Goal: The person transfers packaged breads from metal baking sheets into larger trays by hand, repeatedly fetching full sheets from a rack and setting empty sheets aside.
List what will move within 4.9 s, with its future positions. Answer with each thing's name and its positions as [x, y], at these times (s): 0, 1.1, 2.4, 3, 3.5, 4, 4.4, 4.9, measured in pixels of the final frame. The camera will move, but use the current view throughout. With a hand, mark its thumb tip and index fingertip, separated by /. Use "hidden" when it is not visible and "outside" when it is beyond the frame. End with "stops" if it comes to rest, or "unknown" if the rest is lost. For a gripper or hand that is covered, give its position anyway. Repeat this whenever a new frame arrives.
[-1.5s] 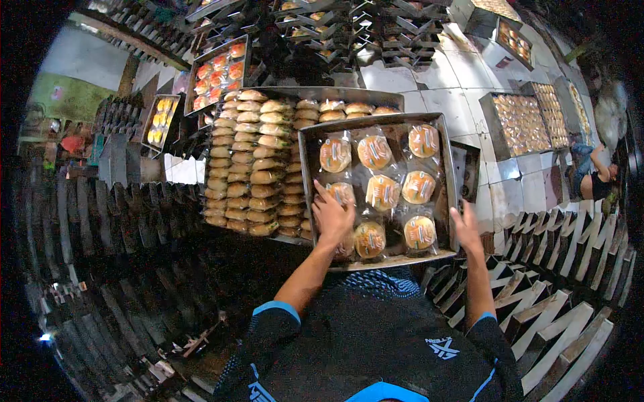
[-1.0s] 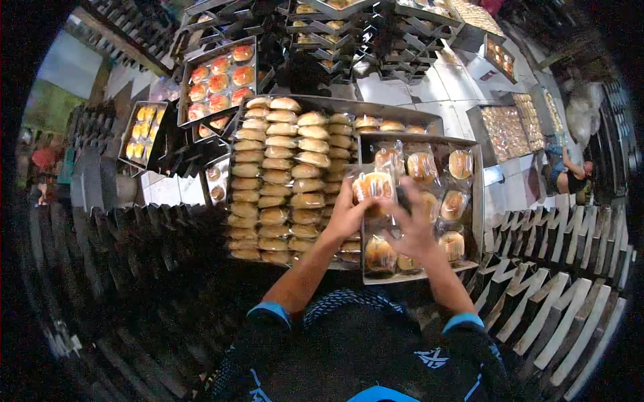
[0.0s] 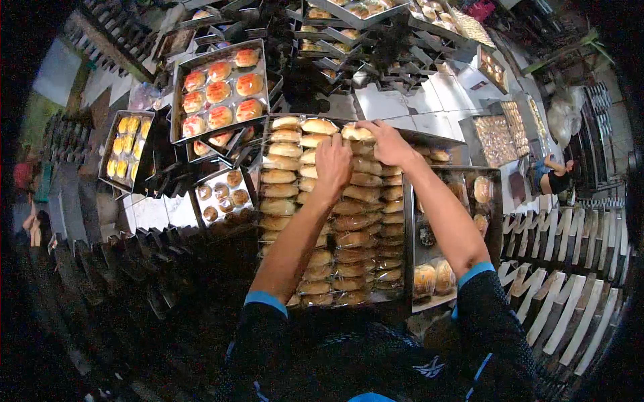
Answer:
metal baking sheet with nine round marks: [455, 236] [455, 236] [294, 246] stops
stack of five wrapped buns: [449, 268] [449, 268] [449, 268] [326, 274] [256, 281] [259, 273] [311, 235] [283, 193]
left hand: [343, 151]/[342, 147] [380, 232]/[366, 204] [213, 280]/[205, 268] [309, 304]/[288, 282] [230, 316]/[218, 292] [231, 291]/[229, 271] [274, 249]/[279, 232] [233, 200]/[254, 186]
right hand: [375, 141]/[359, 121] [380, 137]/[373, 132] [371, 295]/[379, 264] [328, 310]/[347, 292] [250, 302]/[245, 289] [260, 301]/[259, 283] [316, 241]/[314, 225] [271, 194]/[269, 176]

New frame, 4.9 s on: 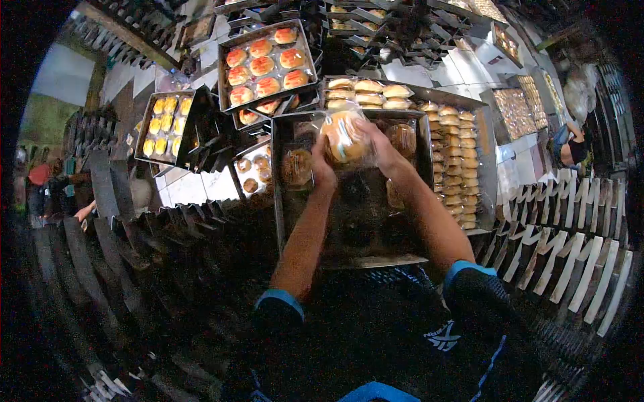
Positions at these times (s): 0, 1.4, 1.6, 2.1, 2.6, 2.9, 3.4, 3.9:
stack of five wrapped buns: [346, 139] [421, 201] [422, 198] [425, 194] [430, 209] stops
stack of three wrapped buns: hidden [399, 190] [399, 190] [399, 190] [397, 194] [348, 206] [299, 161] [326, 163]
left hand: [317, 133]/[331, 124] [433, 202]/[426, 205] [457, 210]/[440, 193] [448, 199]/[433, 178] [414, 198]/[382, 184] [357, 208]/[341, 192] [292, 162]/[292, 149] [309, 177]/[296, 165]
right hand: [360, 118]/[348, 113] [436, 174]/[420, 189] [429, 174]/[414, 190] [451, 171]/[435, 162] [454, 170]/[452, 152] [381, 138]/[407, 137] [304, 149]/[308, 147] [351, 161]/[346, 153]

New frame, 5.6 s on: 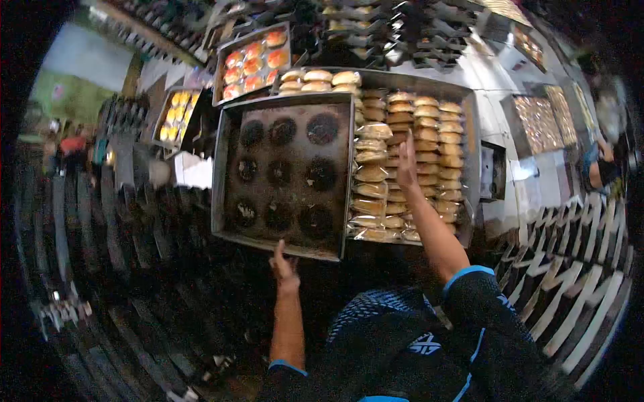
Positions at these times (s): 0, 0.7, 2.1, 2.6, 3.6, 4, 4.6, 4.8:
metal baking sheet with nine round marks: [282, 173] [540, 173] [483, 173] [489, 183] stops
left hand: [279, 240]/[273, 246] [508, 238]/[505, 196] unknown
right hand: [394, 149]/[406, 130] [540, 227]/[536, 227] [455, 203]/[461, 197] [457, 225]/[461, 221] [382, 154]/[385, 143] [385, 131]/[384, 108] [372, 120]/[368, 110] [376, 83]/[383, 68]

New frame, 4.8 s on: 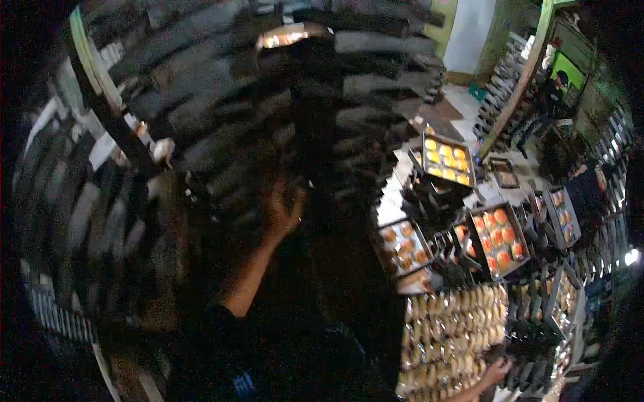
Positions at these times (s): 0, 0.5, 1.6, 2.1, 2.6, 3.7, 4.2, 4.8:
metal baking sheet with nine round marks: hidden hidden [511, 287] [477, 301] [428, 294] [444, 301] stops
stack of four wrapped buns: hidden hidden hidden hidden [411, 341] [425, 335] [454, 325] [503, 312]
left hand: [302, 188]/[291, 173] outside [438, 316]/[443, 304] [433, 250]/[433, 249] [391, 230]/[387, 244] [421, 307]/[426, 294] [450, 315]/[459, 309] [504, 297]/[502, 306]
right hand: [500, 356]/[508, 356] [454, 259]/[461, 254] [499, 382]/[505, 363] [471, 368]/[465, 367] [402, 365]/[398, 360] [437, 342]/[439, 340] [477, 325]/[470, 323] [518, 321]/[510, 314]

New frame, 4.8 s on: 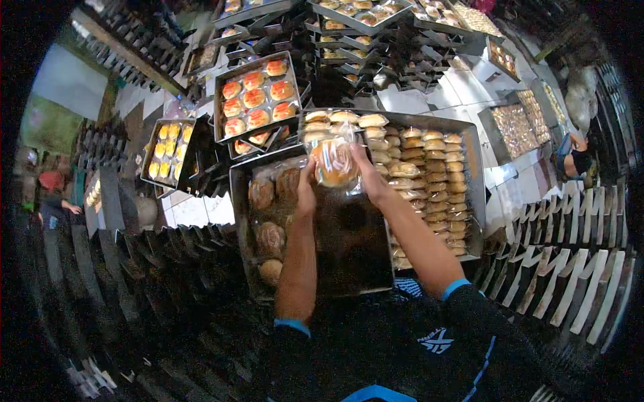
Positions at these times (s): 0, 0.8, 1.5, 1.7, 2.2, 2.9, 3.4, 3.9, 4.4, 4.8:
metal baking sheet with nine round marks: [310, 226] [310, 226] [310, 226] [318, 222] [309, 221] [347, 217] stops
stack of four wrapped buns: [335, 163] [409, 133] [401, 131] [399, 126] stops
stack of five wrapped buns: [272, 271] [272, 271] [272, 271] [272, 271] [272, 271] [272, 271] [318, 263] [292, 220] [300, 221] [287, 175]
left hand: [313, 156]/[327, 149] [418, 127]/[406, 134] [404, 184]/[384, 165] [319, 251]/[295, 245] [237, 255]/[223, 255] [274, 248]/[260, 241] [323, 268]/[295, 253] [284, 232]/[281, 211] [287, 224]/[285, 209] [269, 180]/[281, 170]
right hand: [357, 141]/[343, 140] [415, 107]/[405, 117] [423, 139]/[421, 127] [419, 132]/[414, 123] [402, 188]/[415, 174] [408, 232]/[427, 206] [337, 222]/[349, 203] [303, 219]/[303, 212] [315, 211]/[312, 213] [306, 171]/[303, 166]

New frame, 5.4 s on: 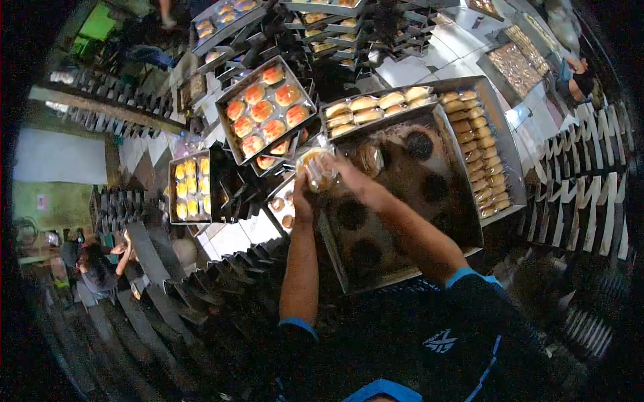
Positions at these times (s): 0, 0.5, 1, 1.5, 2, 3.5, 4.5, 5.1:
metal baking sheet with nine round marks: [394, 199] [394, 199] [394, 199] [394, 199] [394, 199] [548, 126] [489, 149] [513, 139]
stack of five wrapped buns: [318, 168] [356, 150] [472, 126] [471, 201] [466, 194] [433, 209] stops
left hand: [300, 173]/[314, 162] [334, 145]/[350, 136] [486, 110]/[477, 111] [466, 170]/[479, 170] [494, 189]/[473, 174] [550, 201]/[537, 177] [519, 166]/[507, 153] [529, 171]/[520, 155]
right hand: [326, 155]/[320, 156] [380, 130]/[369, 131] [523, 98]/[490, 94] [483, 160]/[472, 174] [477, 163]/[471, 176] [565, 193]/[559, 193] [490, 184]/[493, 185] [523, 171]/[524, 167]

